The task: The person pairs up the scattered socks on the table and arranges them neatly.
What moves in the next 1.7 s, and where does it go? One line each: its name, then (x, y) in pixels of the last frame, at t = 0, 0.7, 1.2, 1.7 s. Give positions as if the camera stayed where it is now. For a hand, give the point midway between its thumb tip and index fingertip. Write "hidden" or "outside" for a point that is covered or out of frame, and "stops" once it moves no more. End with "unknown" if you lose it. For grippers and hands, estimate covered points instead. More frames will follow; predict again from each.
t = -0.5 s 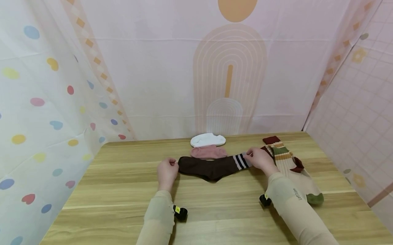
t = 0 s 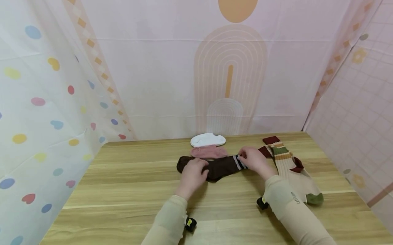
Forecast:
left hand: (198, 166) (206, 178) (207, 179) (207, 176)
right hand: (229, 156) (224, 163) (222, 164) (232, 158)

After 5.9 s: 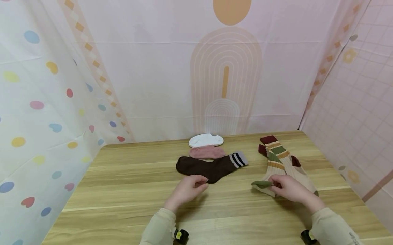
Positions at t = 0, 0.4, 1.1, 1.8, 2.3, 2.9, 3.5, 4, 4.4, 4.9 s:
beige striped sock with green toe: (275, 171) (272, 172) (265, 174) (260, 182) (261, 180) (261, 179) (261, 179) (261, 180) (260, 181) (251, 182)
left hand: (199, 182) (203, 183) (217, 184) (223, 188) (223, 189) (224, 191) (224, 192) (223, 192) (221, 192) (206, 184)
right hand: (260, 187) (254, 187) (244, 187) (249, 174) (261, 151) (256, 147) (254, 151) (257, 154) stops

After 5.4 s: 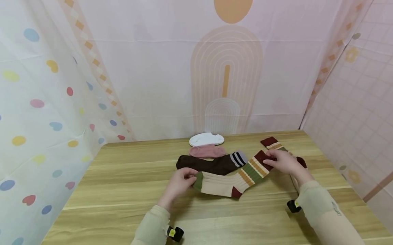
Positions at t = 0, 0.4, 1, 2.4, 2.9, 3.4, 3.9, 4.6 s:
beige striped sock with green toe: (235, 183) (222, 182) (215, 192) (215, 189) stops
left hand: (188, 175) (176, 170) (169, 175) (169, 176) (168, 178) (167, 177) (171, 177) (192, 182)
right hand: (255, 159) (250, 164) (245, 175) (241, 174) (245, 173) (258, 170) (273, 172) (283, 176)

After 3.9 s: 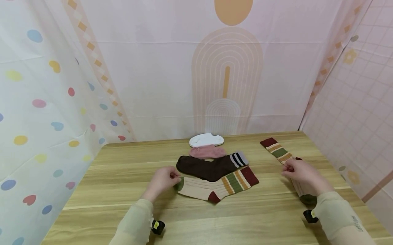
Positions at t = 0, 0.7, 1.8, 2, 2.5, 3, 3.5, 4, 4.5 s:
beige striped sock with green toe: (289, 162) (289, 162) (294, 168) (293, 167) (289, 172) (282, 176) (277, 176) stops
left hand: (171, 177) (192, 182) (217, 190) (224, 192) (232, 195) (237, 195) (245, 193) stops
right hand: (272, 172) (283, 176) (286, 173) (284, 174) (280, 176) (274, 178) (269, 178) (269, 178) (268, 172)

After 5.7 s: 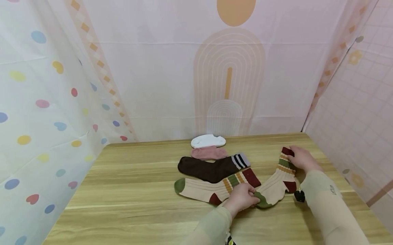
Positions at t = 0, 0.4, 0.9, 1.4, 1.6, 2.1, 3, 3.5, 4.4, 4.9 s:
beige striped sock with green toe: (281, 180) (281, 181) (282, 182) (282, 183) (283, 183) (283, 183) (283, 185) (285, 188) (278, 178) (260, 173)
left hand: (248, 196) (248, 196) (248, 196) (249, 197) (249, 197) (249, 198) (248, 198) (248, 198) (237, 184) (214, 169)
right hand: (278, 151) (278, 154) (282, 158) (283, 161) (282, 161) (280, 149) (282, 157) (284, 159) (291, 148) (283, 148)

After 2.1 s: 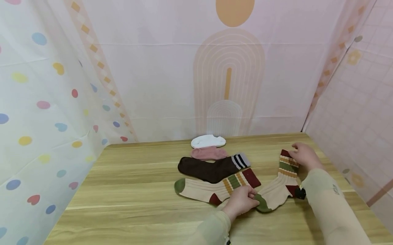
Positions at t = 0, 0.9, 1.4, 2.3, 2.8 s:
beige striped sock with green toe: (282, 183) (283, 185) (285, 188) (278, 178) (259, 173)
left hand: (249, 198) (248, 198) (248, 198) (237, 184) (214, 169)
right hand: (280, 149) (282, 157) (284, 159) (291, 148) (283, 148)

